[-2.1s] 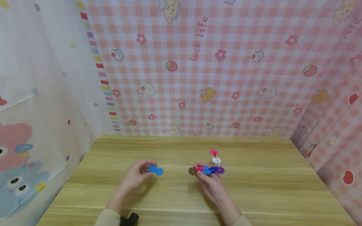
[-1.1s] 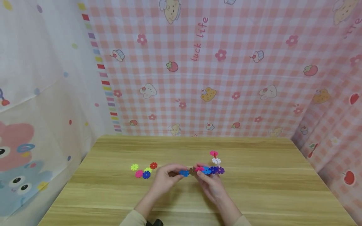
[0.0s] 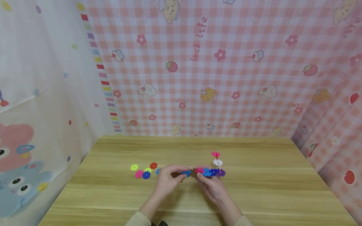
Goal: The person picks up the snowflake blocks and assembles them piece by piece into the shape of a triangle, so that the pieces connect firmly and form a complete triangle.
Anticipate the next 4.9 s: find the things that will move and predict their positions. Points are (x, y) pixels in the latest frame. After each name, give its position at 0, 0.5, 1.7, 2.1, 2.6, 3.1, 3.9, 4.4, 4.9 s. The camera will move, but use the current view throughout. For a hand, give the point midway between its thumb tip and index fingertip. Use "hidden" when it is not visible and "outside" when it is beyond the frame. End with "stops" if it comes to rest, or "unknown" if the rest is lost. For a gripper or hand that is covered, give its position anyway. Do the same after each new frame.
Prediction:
multicolored snowflake block assembly: (211, 171) (210, 171) (201, 171) (201, 178) (201, 183) (198, 187) stops
light blue snowflake block: (187, 173) (186, 172) (177, 173) (178, 178) (177, 182) (176, 186) stops
left hand: (187, 169) (186, 169) (177, 170) (177, 174) (176, 179) (174, 182) (144, 162) (133, 161) (135, 164)
right hand: (196, 168) (194, 167) (209, 158) (210, 155) (208, 157) (206, 160) stops

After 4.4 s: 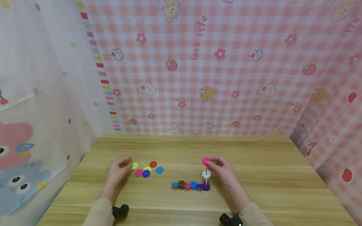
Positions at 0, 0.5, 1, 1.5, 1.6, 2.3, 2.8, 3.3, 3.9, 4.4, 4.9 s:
yellow snowflake block: (135, 166) (135, 166) (133, 167) (131, 164) (135, 163) (187, 161) (197, 161) stops
left hand: (133, 160) (134, 163) (136, 165) (134, 162) (137, 160) (186, 159) (196, 159) (199, 160) (198, 159) (194, 157) (163, 159)

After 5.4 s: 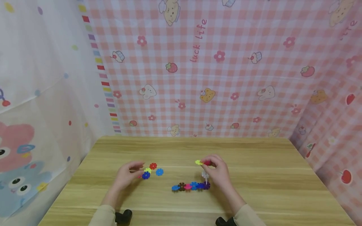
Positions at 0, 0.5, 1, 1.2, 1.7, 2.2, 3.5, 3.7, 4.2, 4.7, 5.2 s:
pink snowflake block: (140, 175) (140, 175) (138, 175) (138, 175) (142, 170) (165, 165) (193, 163) stops
left hand: (145, 165) (143, 170) (142, 171) (141, 171) (146, 167) (167, 162) (192, 158) (193, 158) (192, 158) (190, 158) (190, 157)

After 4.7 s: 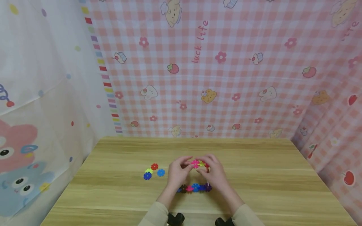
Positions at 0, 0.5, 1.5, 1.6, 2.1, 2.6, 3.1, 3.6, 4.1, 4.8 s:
dark blue snowflake block: (148, 176) (148, 176) (148, 176) (148, 176) (148, 176) (147, 176) (146, 175) (153, 169) (176, 165) (189, 164)
left hand: (192, 159) (191, 158) (154, 163) (152, 165) (149, 169) (149, 172) (148, 172) (154, 166) (176, 162) (188, 161)

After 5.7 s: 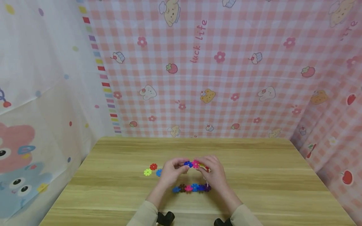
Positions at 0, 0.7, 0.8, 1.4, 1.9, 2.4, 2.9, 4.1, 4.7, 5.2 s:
yellow snowflake block: (148, 172) (148, 172) (148, 172) (148, 172) (148, 172) (148, 172) (148, 172) (148, 173) (148, 170) (169, 166)
left hand: (188, 161) (190, 162) (190, 162) (191, 162) (186, 159) (162, 161) (150, 166) (149, 170) (149, 166) (168, 162)

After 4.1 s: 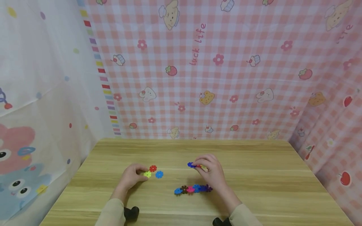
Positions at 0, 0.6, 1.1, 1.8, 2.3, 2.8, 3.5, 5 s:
yellow snowflake block: (148, 174) (148, 171) (169, 167) (186, 164) (189, 164) stops
left hand: (149, 172) (149, 167) (168, 163) (184, 160) (187, 161) (183, 160) (158, 159) (154, 166)

